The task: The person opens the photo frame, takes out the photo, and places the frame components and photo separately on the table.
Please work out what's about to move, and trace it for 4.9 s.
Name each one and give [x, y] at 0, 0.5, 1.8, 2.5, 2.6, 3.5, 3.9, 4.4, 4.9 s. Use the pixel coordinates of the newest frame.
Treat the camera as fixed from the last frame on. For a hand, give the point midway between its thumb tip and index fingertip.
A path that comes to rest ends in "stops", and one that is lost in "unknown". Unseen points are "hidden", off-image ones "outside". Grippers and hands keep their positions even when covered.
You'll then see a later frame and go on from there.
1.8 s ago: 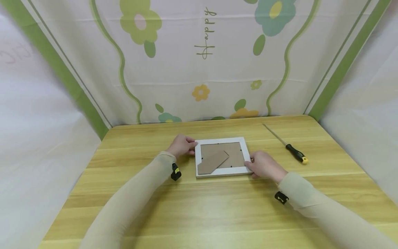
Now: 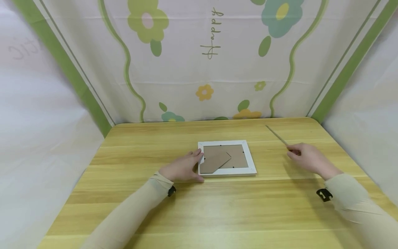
screwdriver with black and yellow handle: [287, 145] [287, 145] [292, 141] [255, 157] [252, 159] [241, 157] [239, 154] [235, 149] [229, 147]
right hand: [289, 151] [300, 150] [295, 144] [260, 161] [258, 162] [247, 160] [245, 157] [242, 152] [241, 150]

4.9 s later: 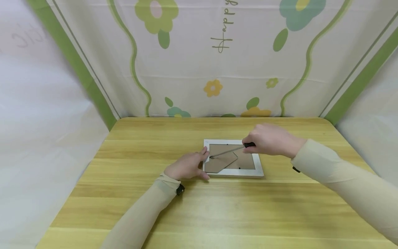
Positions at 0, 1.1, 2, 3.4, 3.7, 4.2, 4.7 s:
screwdriver with black and yellow handle: [239, 148] [231, 143] [252, 149] [247, 156] [247, 156] [243, 151] [232, 144]
right hand: [252, 151] [243, 146] [260, 151] [254, 158] [253, 158] [254, 156] [245, 146]

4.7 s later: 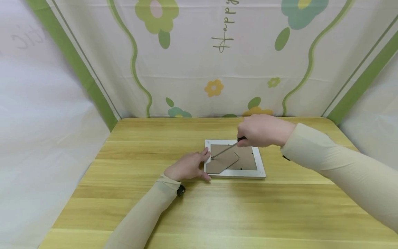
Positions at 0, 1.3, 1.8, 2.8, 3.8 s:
screwdriver with black and yellow handle: [234, 145] [228, 141] [247, 144] [245, 150] [223, 141]
right hand: [246, 147] [238, 141] [256, 148] [253, 154] [233, 136]

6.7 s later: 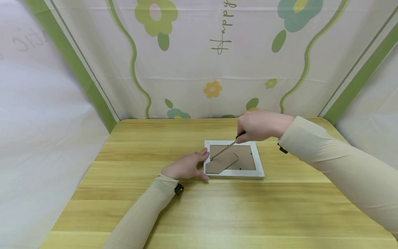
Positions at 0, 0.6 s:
right hand: [245, 144] [235, 140]

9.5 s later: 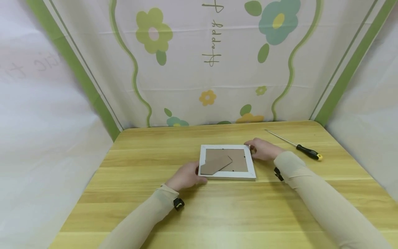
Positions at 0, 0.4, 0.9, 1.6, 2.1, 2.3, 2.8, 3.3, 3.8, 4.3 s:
left hand: [207, 176] [202, 174] [199, 157] [204, 147] [208, 144] [209, 144] [209, 142] [212, 155] [213, 170] [213, 170]
right hand: [248, 152] [251, 163] [252, 164] [247, 186] [248, 183] [248, 182] [249, 183] [272, 160] [293, 149] [301, 146]

